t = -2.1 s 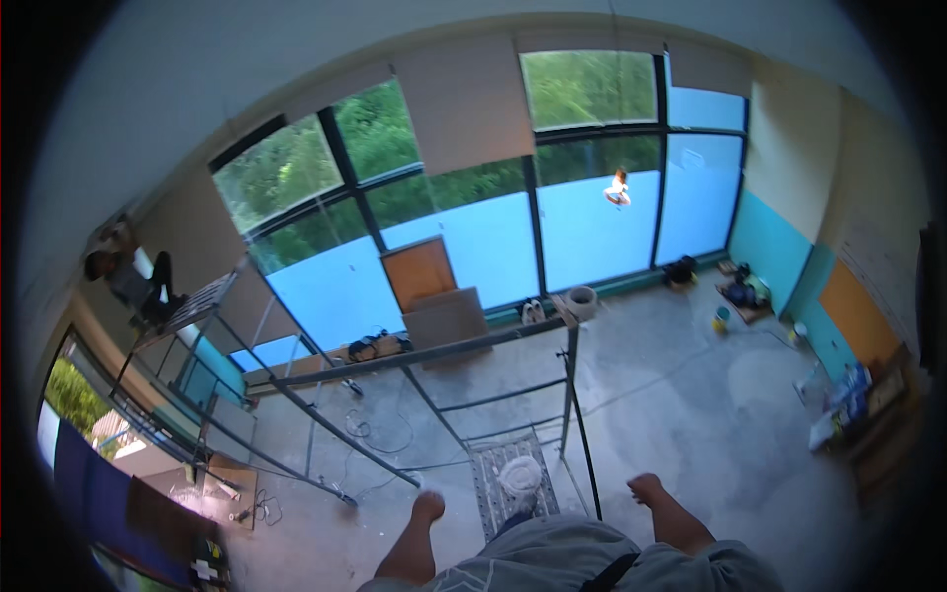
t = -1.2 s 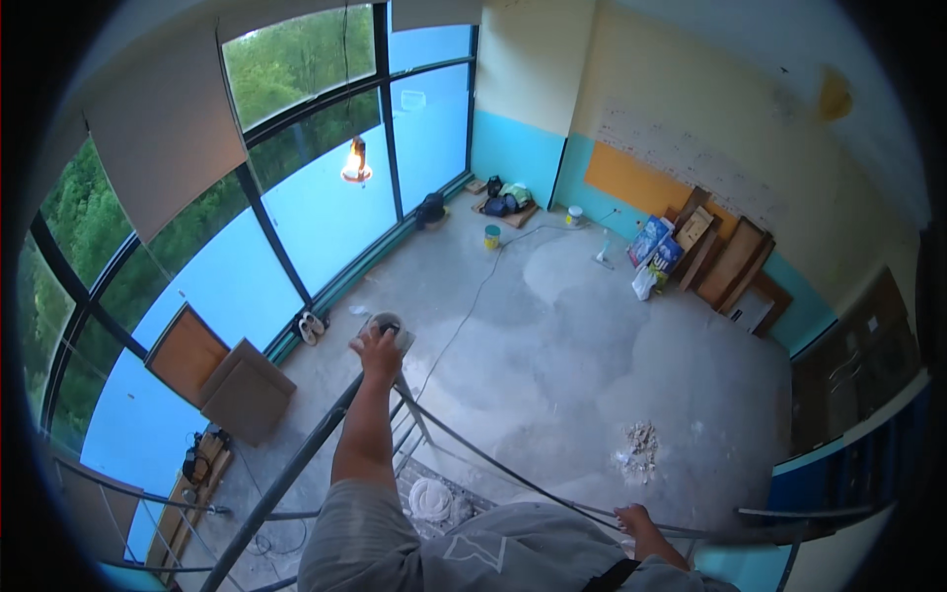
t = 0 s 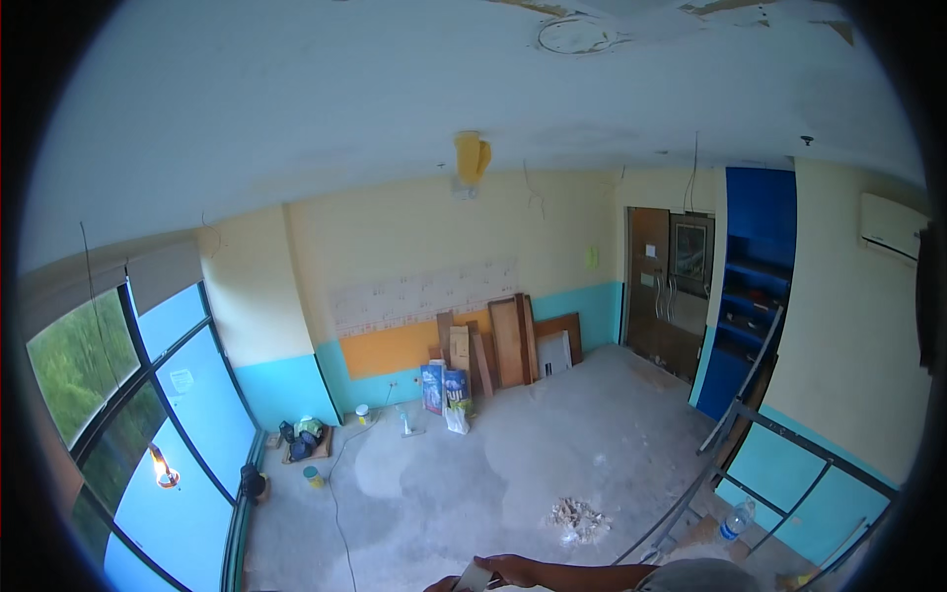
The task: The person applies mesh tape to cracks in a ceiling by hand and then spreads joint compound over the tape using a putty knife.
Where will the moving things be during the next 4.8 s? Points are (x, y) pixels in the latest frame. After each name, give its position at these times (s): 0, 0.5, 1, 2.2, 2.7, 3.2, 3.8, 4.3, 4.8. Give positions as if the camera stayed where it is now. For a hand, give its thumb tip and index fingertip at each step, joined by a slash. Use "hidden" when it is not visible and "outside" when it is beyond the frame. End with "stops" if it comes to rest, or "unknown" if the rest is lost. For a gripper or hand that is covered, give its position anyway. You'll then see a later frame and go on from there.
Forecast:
roll of white mesh tape: (473, 579) (488, 567) outside outside outside outside outside outside outside
left hand: outside/(470, 586) (502, 577)/(491, 573) outside outside outside outside outside outside outside
right hand: (477, 561)/(471, 572) (491, 559)/(483, 559) outside outside outside (423, 590)/outside (461, 513)/(473, 521) (516, 475)/(517, 467) outside/(438, 584)

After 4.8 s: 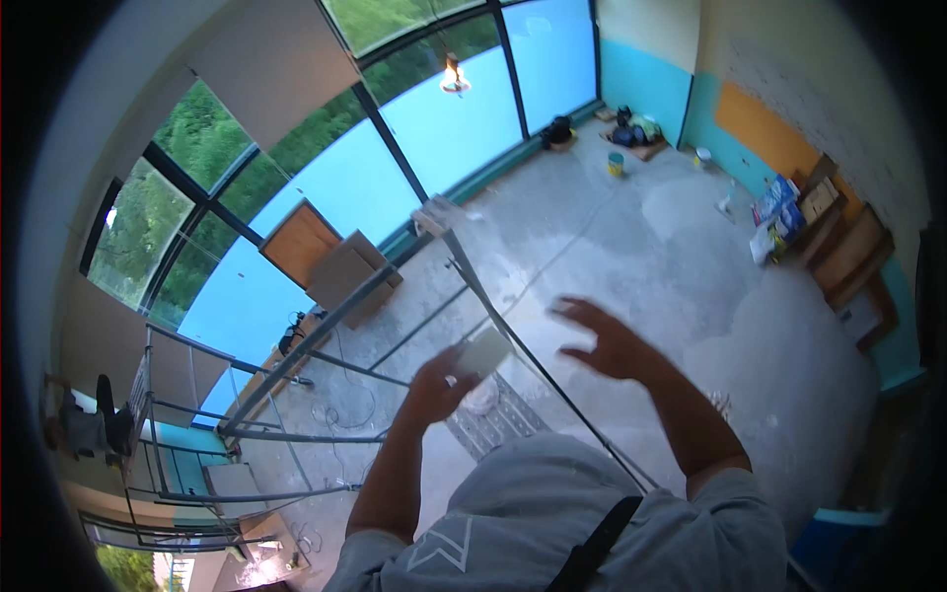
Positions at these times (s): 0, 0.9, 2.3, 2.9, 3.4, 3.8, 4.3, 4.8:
roll of white mesh tape: (482, 354) (210, 303) hidden hidden (501, 287) (539, 354) (520, 338) (549, 328)
left hand: (477, 379)/(469, 350) (240, 368)/(201, 328) unknown
right hand: (570, 357)/(562, 313) (225, 244)/(237, 247) unknown

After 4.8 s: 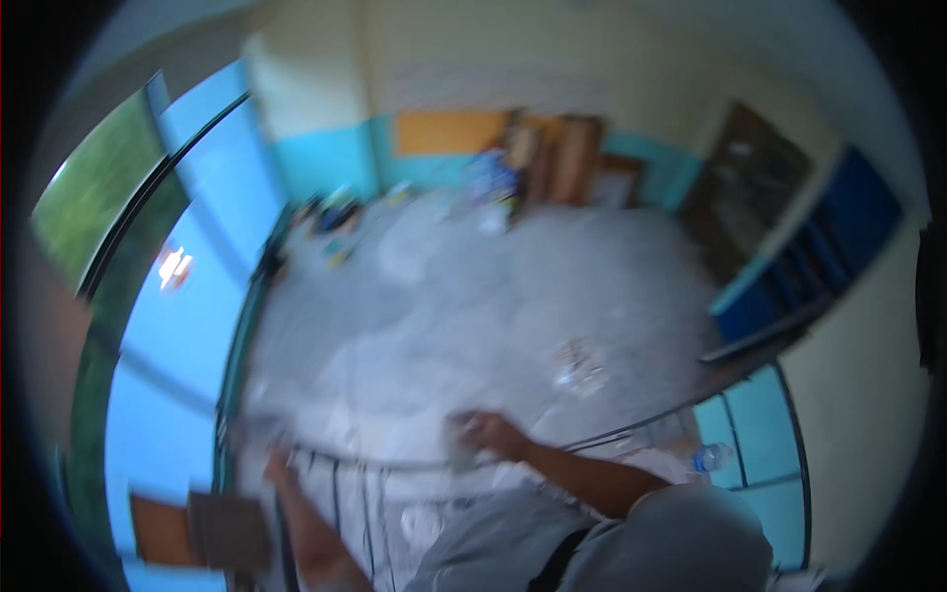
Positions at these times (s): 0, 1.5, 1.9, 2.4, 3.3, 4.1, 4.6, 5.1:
roll of white mesh tape: (462, 440) (517, 433) (504, 441) (483, 441) (474, 442) (411, 440) (263, 436) (257, 432)
wide metal putty knife: (262, 435) (498, 453) (455, 453) (459, 450) (278, 437) stops
left hand: (278, 451)/(269, 455) (480, 477)/(492, 458) (444, 479)/(451, 459) (440, 477)/(448, 459) (277, 444)/(276, 455) (367, 456)/(350, 443) (282, 452)/(283, 446) (304, 440)/(284, 424)
right hand: (456, 440)/(447, 420) (513, 430)/(492, 405) (496, 435)/(473, 406) (475, 434)/(448, 407) (477, 429)/(467, 393) (415, 420)/(415, 389) (410, 417)/(411, 408) (432, 445)/(418, 433)

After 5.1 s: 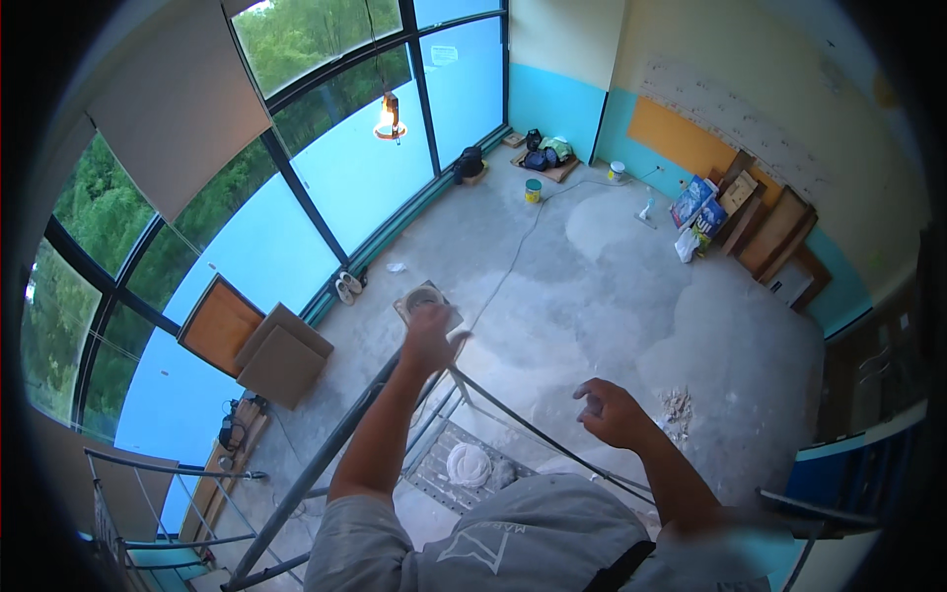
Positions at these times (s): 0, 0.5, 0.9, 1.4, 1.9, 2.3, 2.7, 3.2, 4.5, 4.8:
left hand: (464, 337)/(455, 312) (457, 412)/(392, 367) unknown
right hand: (588, 413)/(583, 395) (605, 437)/(627, 429) unknown

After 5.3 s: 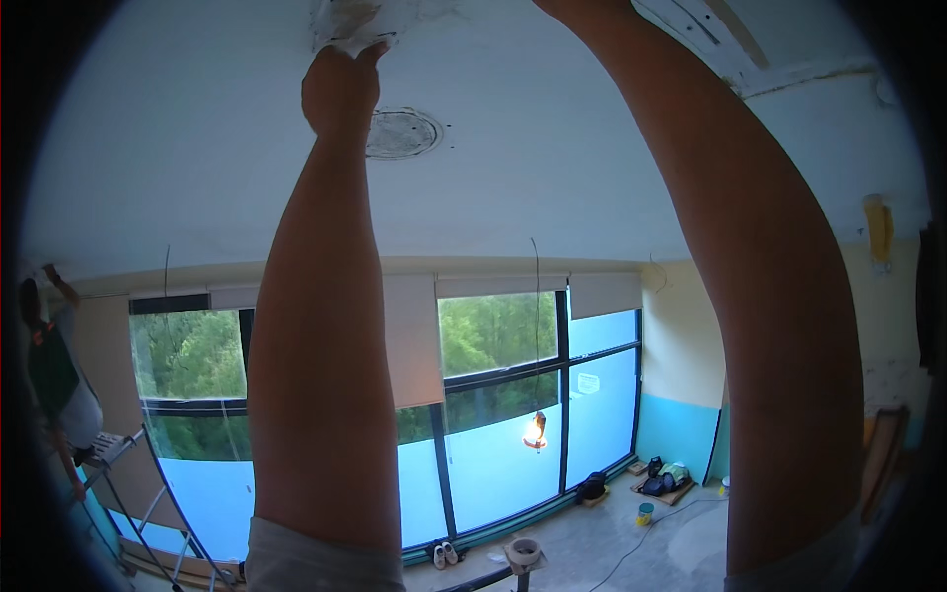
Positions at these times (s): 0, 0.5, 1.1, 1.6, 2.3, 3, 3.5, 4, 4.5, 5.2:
roll of white mesh tape: (524, 552) (524, 552) (524, 552) (524, 552) (524, 552) (524, 552) (524, 552) (523, 549) (544, 536) (376, 403)
cut strip of mesh tape: (417, 19) (424, 10) (457, 1) (432, 10) (417, 18) hidden hidden hidden hidden hidden
left hand: (392, 45)/(348, 65) (384, 29)/(341, 42) outside outside (327, 11)/(260, 11) (201, 92)/(204, 76) (496, 532)/(492, 522) (523, 564)/(521, 557) (532, 554)/(533, 543) (375, 443)/(353, 412)
right hand: outside outside outside (575, 22)/(580, 5) unknown

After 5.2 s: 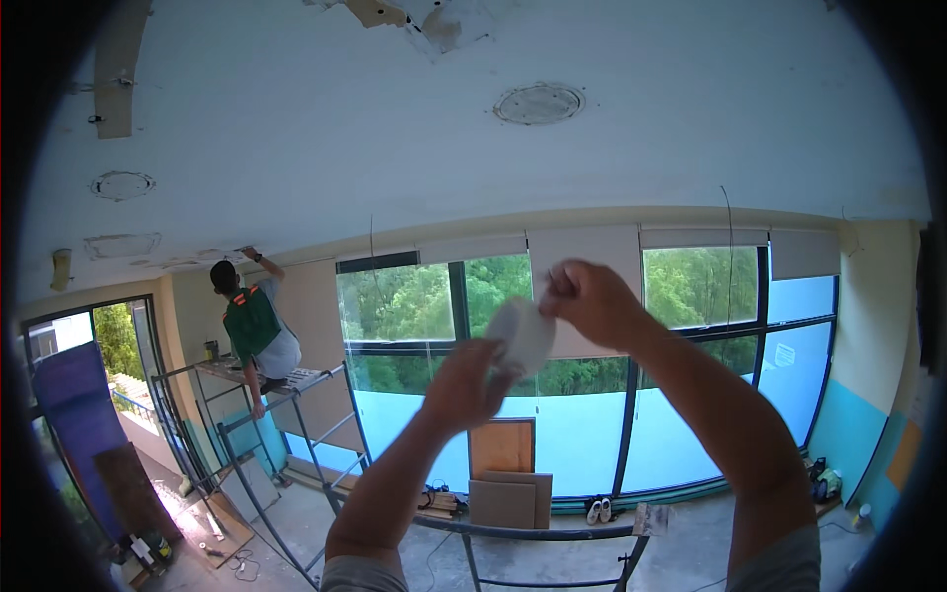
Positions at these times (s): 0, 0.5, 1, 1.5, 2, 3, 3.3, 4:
roll of white mesh tape: (519, 339) (431, 163) (409, 123) (440, 119) (500, 194) outside outside outside
left hand: (513, 372)/(500, 345) (447, 194)/(422, 171) (415, 108)/(397, 119) (440, 115)/(431, 116) (485, 203)/(477, 192) outside outside (643, 529)/(624, 525)
right hand: (546, 303)/(559, 297) (408, 42)/(417, 36) outside outside (451, 14)/(456, 13) outside outside outside

